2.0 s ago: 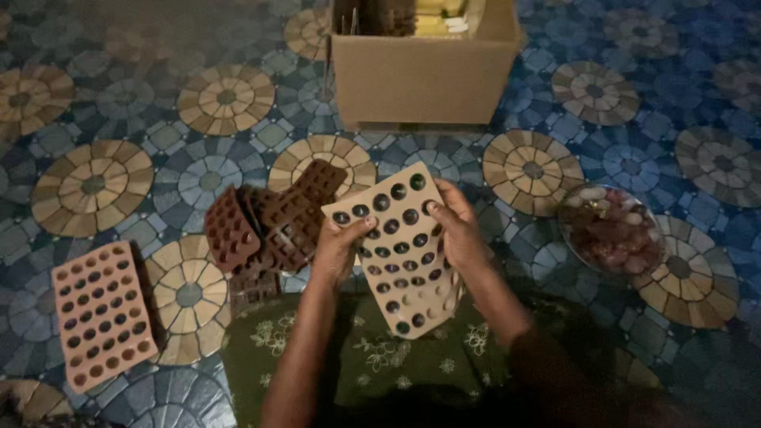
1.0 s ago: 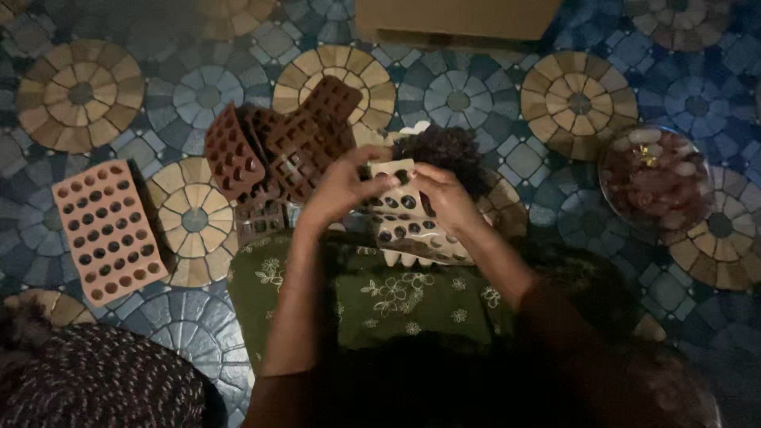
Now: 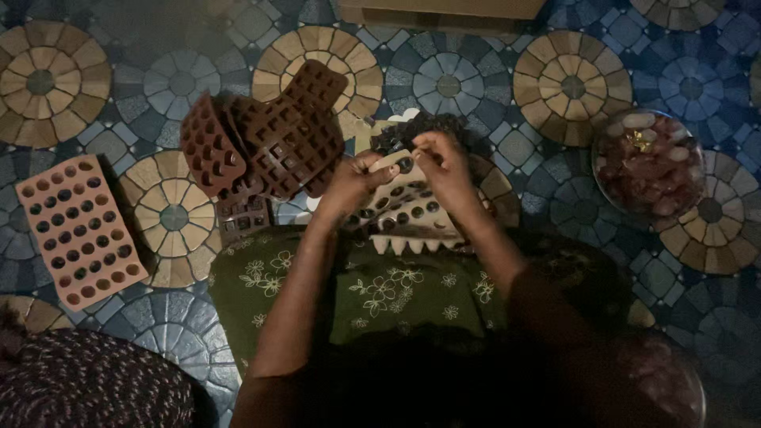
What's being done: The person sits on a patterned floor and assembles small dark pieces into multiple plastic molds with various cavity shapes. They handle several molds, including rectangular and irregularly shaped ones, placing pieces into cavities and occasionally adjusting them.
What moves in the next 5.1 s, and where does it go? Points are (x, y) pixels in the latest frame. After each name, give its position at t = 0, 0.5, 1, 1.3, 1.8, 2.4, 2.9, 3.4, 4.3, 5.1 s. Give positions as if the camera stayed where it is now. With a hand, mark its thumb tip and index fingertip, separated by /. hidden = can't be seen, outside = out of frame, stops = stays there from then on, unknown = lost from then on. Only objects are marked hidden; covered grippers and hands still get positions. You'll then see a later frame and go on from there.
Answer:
beige silicone mold with round cavities: (408, 206) (405, 209) (406, 204) (401, 202) (391, 197) (394, 195) (402, 196) (403, 203) (400, 189) (403, 190)
left hand: (397, 171)/(391, 178) (397, 169)/(401, 177) (392, 163)/(391, 176) (391, 165)/(389, 170) (386, 156)/(388, 165) (393, 163)/(398, 163) (410, 178)/(406, 153) (357, 176)/(365, 157) (378, 156)/(367, 148) (404, 163)/(394, 156)
right hand: (417, 154)/(418, 146) (403, 177)/(408, 160) (429, 145)/(427, 137) (404, 183)/(407, 179) (395, 182)/(401, 168) (398, 178)/(409, 168) (411, 165)/(406, 164) (458, 150)/(463, 134) (437, 173)/(441, 157) (416, 170)/(409, 142)

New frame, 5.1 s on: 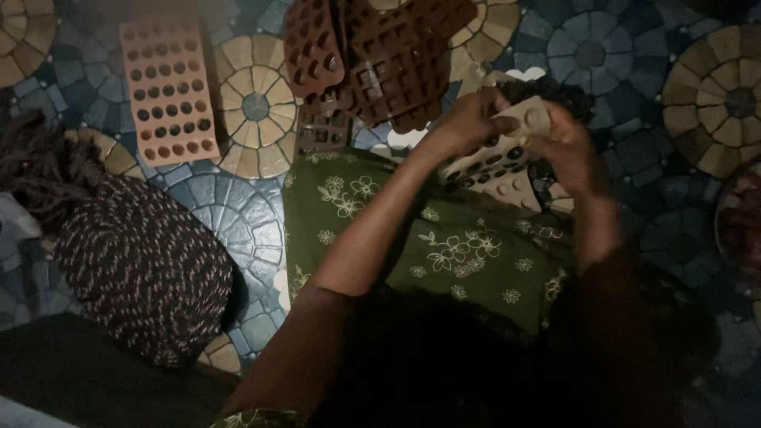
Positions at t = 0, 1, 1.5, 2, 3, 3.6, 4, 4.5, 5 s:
beige silicone mold with round cavities: (499, 155) (544, 120) (538, 131) (527, 118) (487, 122) (414, 107) (460, 130) (464, 128) (479, 131)
left hand: (513, 124)/(502, 114) (525, 100)/(522, 72) (525, 118)/(526, 95) (506, 90)/(494, 88) (463, 60)/(503, 53) (381, 59)/(419, 44) (429, 73)/(468, 64) (445, 82)/(479, 77) (456, 135)/(475, 129)
right hand: (525, 136)/(527, 103) (596, 113)/(603, 92) (611, 105)/(595, 92) (629, 104)/(608, 77) (533, 118)/(523, 104) (515, 181)/(515, 182) (527, 145)/(536, 136) (560, 127)/(563, 122) (603, 113)/(604, 103)

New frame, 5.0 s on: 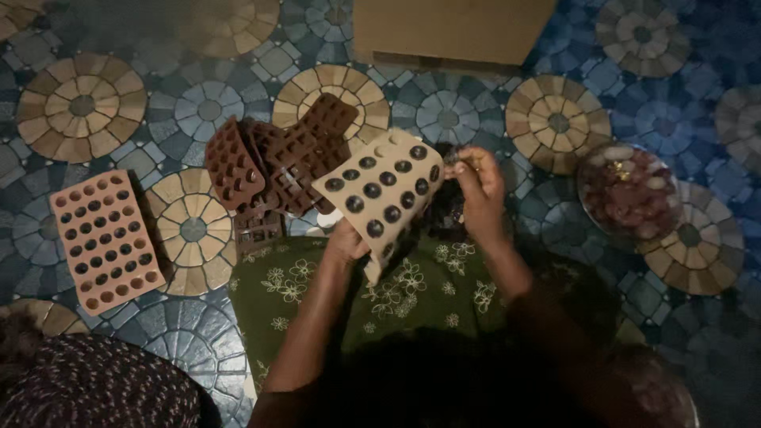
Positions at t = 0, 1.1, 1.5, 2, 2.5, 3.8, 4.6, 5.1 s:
beige silicone mold with round cavities: (383, 196) (404, 215) (385, 200) (282, 183) (279, 182) (400, 213) (402, 206) (400, 207)
left hand: (364, 204)/(380, 195) (386, 210)/(412, 206) (357, 181)/(391, 170) (257, 178)/(289, 159) (256, 176)/(287, 158) (370, 191)/(400, 188) (371, 195)/(398, 192) (372, 189)/(398, 182)
right hand: (458, 163)/(456, 156) (435, 177)/(427, 167) (470, 160)/(463, 145) (406, 281)/(407, 282) (452, 210)/(448, 188) (442, 162)/(440, 141) (446, 155)/(444, 150) (455, 143)/(437, 162)

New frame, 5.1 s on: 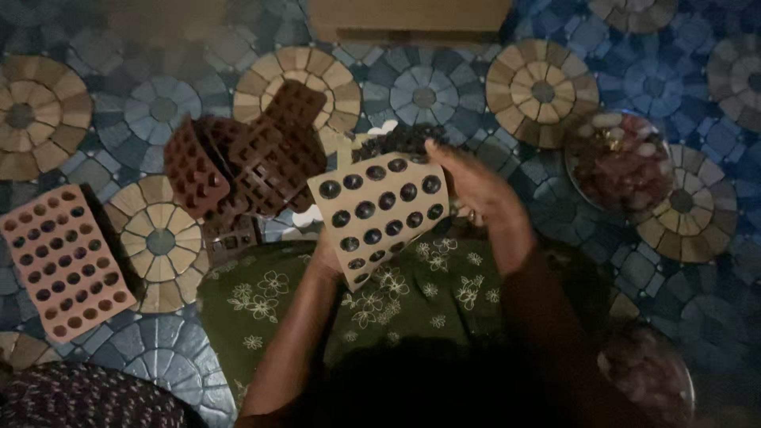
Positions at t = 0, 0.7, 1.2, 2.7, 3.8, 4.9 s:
beige silicone mold with round cavities: (380, 214) (386, 188) (396, 167) (332, 153) (353, 171) (352, 185)
left hand: (349, 197)/(377, 187) (357, 179)/(386, 173) (367, 209)/(375, 177) (330, 162)/(322, 148) (354, 181)/(339, 159) (359, 182)/(355, 180)
right hand: (434, 144)/(417, 163) (440, 148)/(426, 132) (453, 82)/(440, 76) (406, 188)/(402, 184) (416, 178)/(418, 166) (391, 195)/(380, 170)

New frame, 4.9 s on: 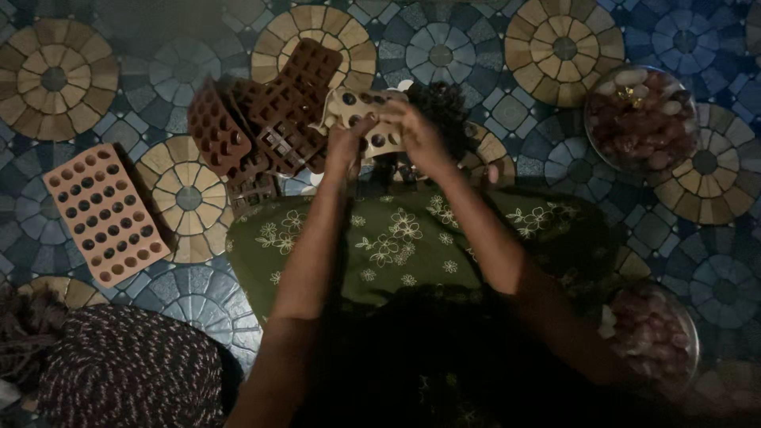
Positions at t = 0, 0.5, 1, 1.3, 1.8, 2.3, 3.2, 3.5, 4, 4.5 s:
beige silicone mold with round cavities: (363, 121) (337, 103) (342, 112) (344, 117) (342, 114) (343, 117) stops
left hand: (371, 119)/(367, 119) (331, 108)/(328, 102) (341, 116)/(337, 112) (347, 120)/(337, 111) (340, 126)/(317, 118) (344, 125)/(328, 112) (347, 126)/(326, 110) (346, 126)/(322, 110) (345, 127)/(322, 112) (342, 127)/(312, 120)
right hand: (402, 129)/(391, 102) (450, 181)/(458, 181) (442, 190)/(440, 184) (438, 183)/(435, 172) (483, 158)/(482, 154) (482, 166)/(482, 157) (474, 156)/(465, 154) (463, 158)/(453, 149) (469, 177)/(456, 166) (465, 146)/(455, 133)

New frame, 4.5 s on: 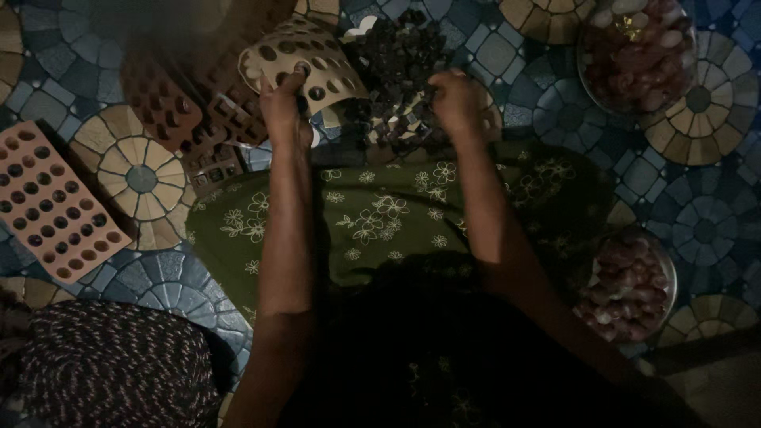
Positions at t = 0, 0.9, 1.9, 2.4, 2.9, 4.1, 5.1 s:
beige silicone mold with round cavities: (303, 65) (297, 64) (304, 62) (319, 50) (343, 62) (342, 73) (346, 74)
left hand: (299, 75)/(262, 66) (294, 68)/(270, 52) (295, 64)/(278, 44) (305, 53)/(301, 41) (317, 66)/(316, 61) (372, 118)/(366, 105) (367, 110)/(371, 107)
right hand: (444, 88)/(432, 74) (426, 103)/(418, 86) (405, 27)/(402, 23) (428, 1)/(409, 4) (389, 56)/(382, 60) (413, 90)/(409, 84) (380, 111)/(377, 97)

